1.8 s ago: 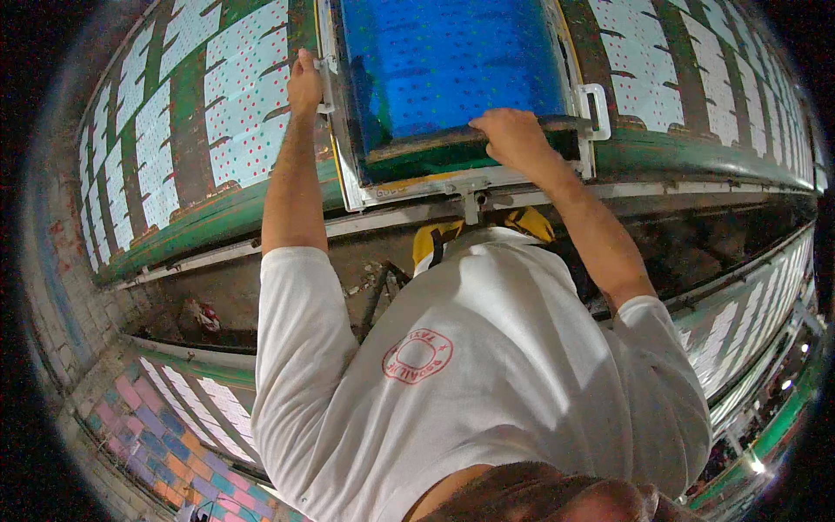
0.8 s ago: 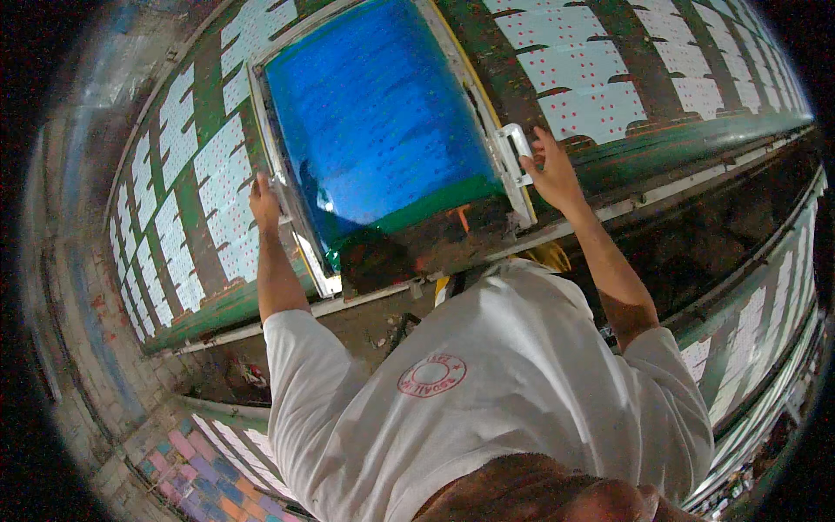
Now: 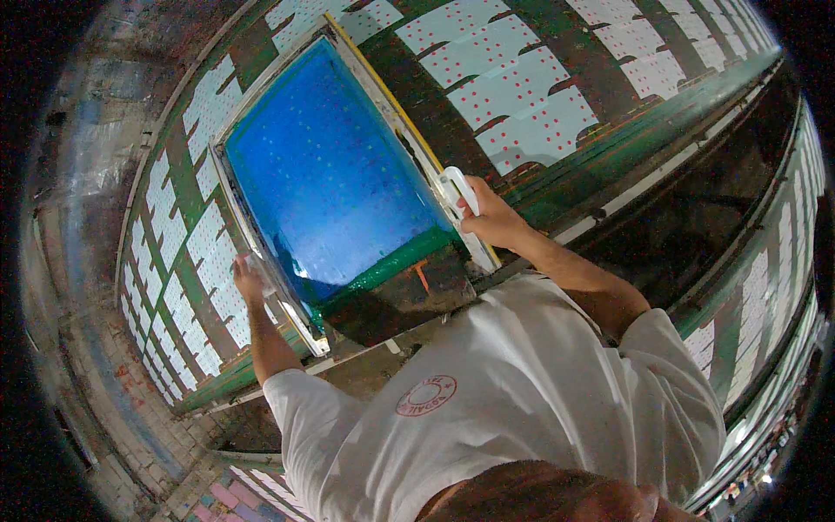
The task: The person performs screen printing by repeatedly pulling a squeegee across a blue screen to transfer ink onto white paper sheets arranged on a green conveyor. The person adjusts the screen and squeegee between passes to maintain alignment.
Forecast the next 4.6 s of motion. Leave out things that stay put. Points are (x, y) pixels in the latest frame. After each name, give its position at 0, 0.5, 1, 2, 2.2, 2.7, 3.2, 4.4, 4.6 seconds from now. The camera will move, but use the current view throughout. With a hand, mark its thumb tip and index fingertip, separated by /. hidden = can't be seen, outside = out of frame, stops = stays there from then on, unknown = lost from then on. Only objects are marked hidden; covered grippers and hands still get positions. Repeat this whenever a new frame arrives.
blue printing screen with metal frame: (333, 180) (438, 99) (498, 80) (492, 87) (497, 84) (504, 97) (499, 96) (496, 94) (494, 89)
dark ink-stained squeegee: (398, 298) (521, 216) (577, 197) (574, 194) (571, 187) (564, 180) (517, 102) (486, 49) (531, 105)
left hand: (237, 255)/(245, 252) (291, 184)/(305, 182) (363, 149)/(368, 151) (392, 130)/(383, 138) (392, 129)/(383, 137) (387, 130)/(385, 138) (386, 138)/(380, 148) (386, 141)/(364, 155) (387, 136)/(366, 152)
right hand: (464, 225)/(458, 183) (582, 137)/(577, 106) (630, 124)/(622, 98) (608, 210)/(588, 185) (605, 199)/(581, 181) (602, 179)/(578, 160) (538, 111)/(515, 91) (494, 49)/(486, 47) (545, 111)/(534, 102)

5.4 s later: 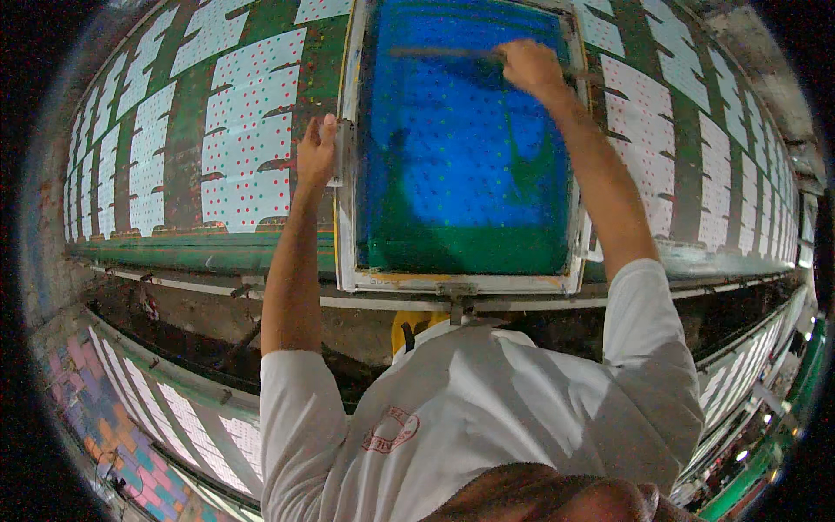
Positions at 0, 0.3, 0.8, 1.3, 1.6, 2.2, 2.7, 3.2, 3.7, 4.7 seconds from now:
blue printing screen with metal frame: (467, 128) (464, 133) (469, 123) (471, 134) (468, 126) (454, 129) (474, 125) (486, 123) (595, 136) (628, 160)
dark ink-stained squeegee: (485, 56) (497, 21) (497, 80) (479, 243) (480, 229) (472, 279) (471, 275) (471, 279) (579, 271) (611, 276)
left hand: (328, 115)/(318, 119) (326, 125)/(317, 126) (334, 113)/(319, 116) (336, 104)/(325, 103) (332, 102)/(323, 101) (319, 106)/(300, 106) (309, 111)/(304, 112) (300, 113)/(306, 118) (425, 83)/(426, 88) (525, 123)/(497, 121)
right hand: (504, 63)/(500, 51) (499, 16)/(501, 14) (505, 88)/(497, 75) (497, 260)/(484, 234) (498, 251)/(488, 227) (487, 306)/(480, 276) (580, 226)/(576, 218) (592, 236)/(591, 229) (661, 226)/(654, 218) (681, 239)/(680, 230)

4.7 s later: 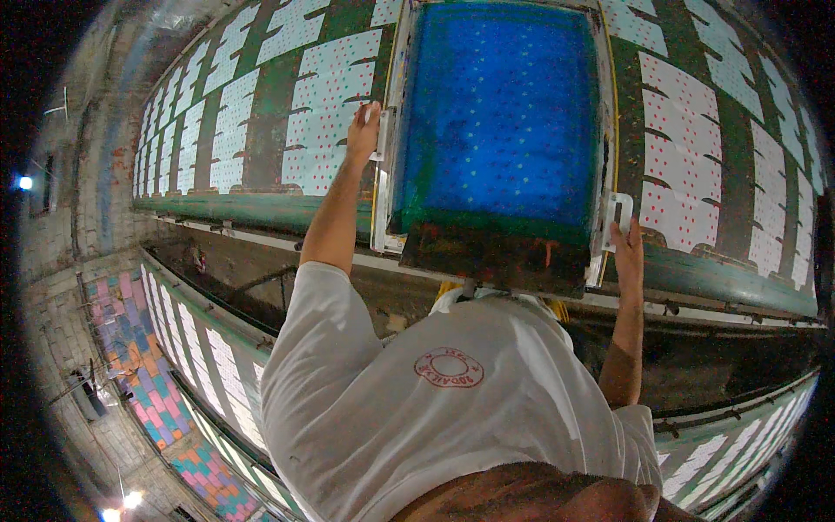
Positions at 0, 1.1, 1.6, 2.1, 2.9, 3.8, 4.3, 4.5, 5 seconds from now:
dark ink-stained squeegee: (496, 258) (509, 234) (508, 126) (508, 126) (509, 126) (494, 248) (499, 257) stops
left hand: (375, 106)/(373, 110) (386, 98)/(389, 100) (383, 102)/(390, 107) (374, 111)/(378, 119) (376, 100)/(380, 107) (375, 95)/(381, 101) (368, 101)/(369, 106) (367, 102)/(372, 112) (358, 106)/(365, 109)
right hand: (614, 224)/(630, 217) (530, 254)/(514, 224) (520, 139)/(516, 120) (519, 21)/(523, 17) (528, 134)/(520, 121) (506, 262)/(504, 244) (598, 239)/(593, 224) (630, 233)/(632, 215) (607, 220)/(611, 213)

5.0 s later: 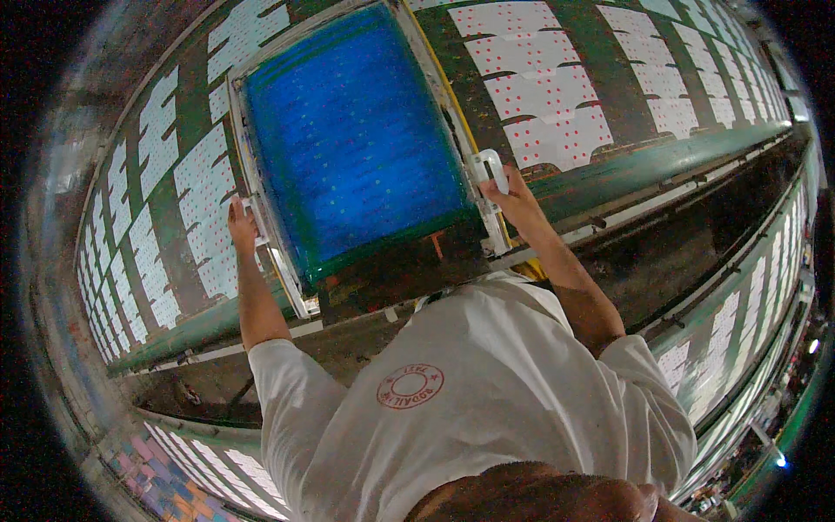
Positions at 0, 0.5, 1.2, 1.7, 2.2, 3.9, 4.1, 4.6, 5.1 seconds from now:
blue printing screen with metal frame: (352, 144) (390, 111) (539, 85) (531, 91) (518, 90) (525, 103) (522, 102) (520, 97) (519, 91)
dark ink-stained squeegee: (402, 271) (436, 248) (593, 203) (582, 204) (583, 203) hidden hidden (522, 54) (575, 188)
left hand: (234, 200)/(242, 199) (234, 166)/(246, 163) (400, 113)/(398, 112) (413, 105)/(400, 115) (416, 104)/(404, 111) (425, 112)/(398, 118) (424, 121)/(399, 123) (421, 107)/(398, 118) (410, 103)/(384, 112)
right hand: (483, 183)/(489, 174) (526, 168)/(530, 154) (643, 137)/(642, 129) (633, 137)/(634, 126) (605, 208)/(597, 181) (494, 3)/outside outside (526, 54)/(521, 51) (581, 185)/(572, 176)

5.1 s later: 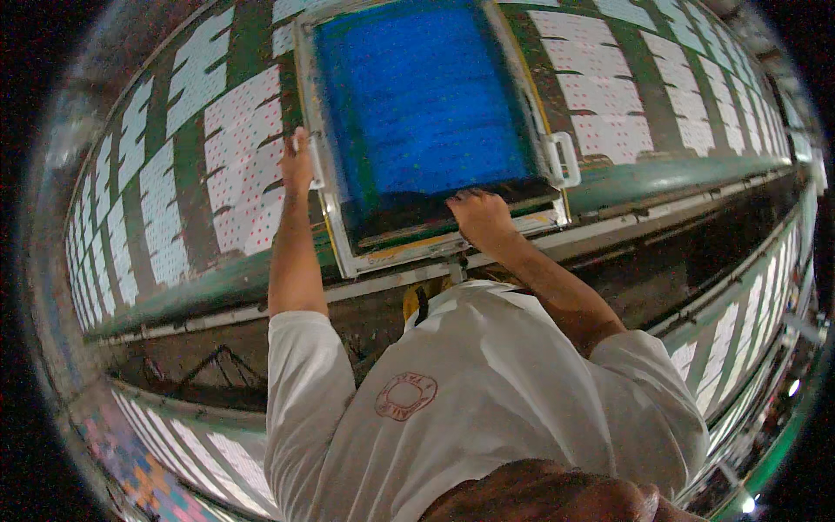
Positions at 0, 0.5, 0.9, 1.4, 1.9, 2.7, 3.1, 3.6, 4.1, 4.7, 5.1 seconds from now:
blue printing screen with metal frame: (424, 111) (416, 114) (409, 110) (425, 101) (432, 94) (583, 85) (593, 88) (600, 93) (580, 98) stops
dark ink-stained squeegee: (454, 218) (461, 230) (469, 229) (469, 229) (468, 233) (619, 198) (627, 198) (633, 197) (627, 189) (626, 176) (590, 81)
left hand: (301, 130)/(291, 136) (297, 130)/(290, 136) (294, 136)/(287, 140) (289, 140)/(279, 142) (286, 138)/(285, 140) (464, 85)/(448, 87) (498, 86)/(476, 88) (497, 87)/(474, 89) (498, 78)/(465, 88) (508, 76)/(482, 85) (501, 81)/(472, 89)
right hand: (464, 215)/(455, 204) (467, 241)/(461, 229) (532, 207)/(531, 176) (554, 172)/(548, 156) (564, 172)/(560, 152) (668, 148)/(663, 140) (669, 155)/(665, 143) (675, 155)/(683, 140) (645, 203)/(634, 185) (639, 185)/(627, 164) (603, 89)/(594, 77)

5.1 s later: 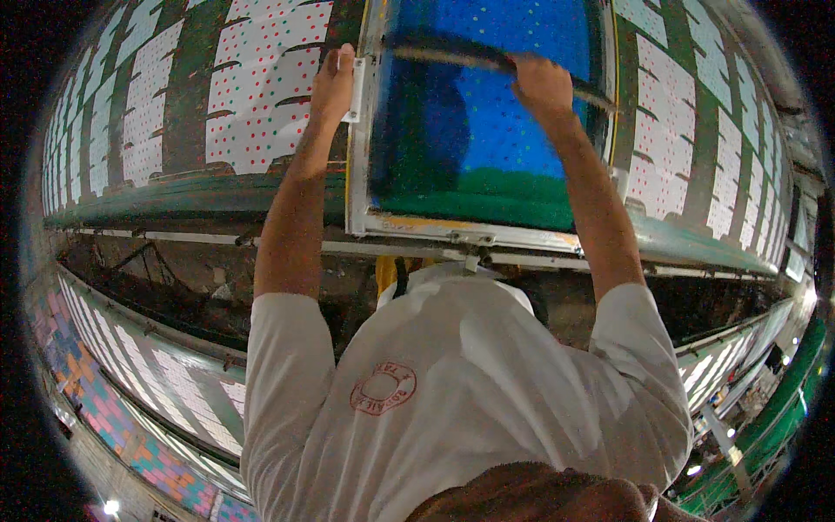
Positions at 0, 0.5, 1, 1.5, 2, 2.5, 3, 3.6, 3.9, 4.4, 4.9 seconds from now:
blue printing screen with metal frame: (485, 89) (482, 93) (482, 97) (493, 86) (490, 87) (473, 77) (507, 81) (578, 93) (648, 128) (671, 151) (667, 155)
dark ink-stained squeegee: (498, 64) (501, 105) (502, 149) (501, 195) (495, 217) (494, 232) (505, 231) (574, 236) (643, 243) (662, 253) (655, 251)
left hand: (351, 49)/(339, 53) (343, 60)/(335, 63) (343, 51)/(335, 62) (344, 40)/(343, 51) (352, 40)/(336, 44) (333, 44)/(324, 54) (327, 49)/(330, 60) (380, 4)/(387, 12) (525, 40)/(515, 47) (594, 85)/(573, 82) (582, 86)/(562, 83)
right hand: (522, 80)/(515, 61) outside (518, 6)/outside (515, 200)/(505, 179) (508, 232)/(499, 200) (549, 237)/(564, 206) (606, 184)/(612, 171) (649, 195)/(652, 181) (692, 208)/(690, 198) (699, 219)/(698, 208) (685, 237)/(699, 222)

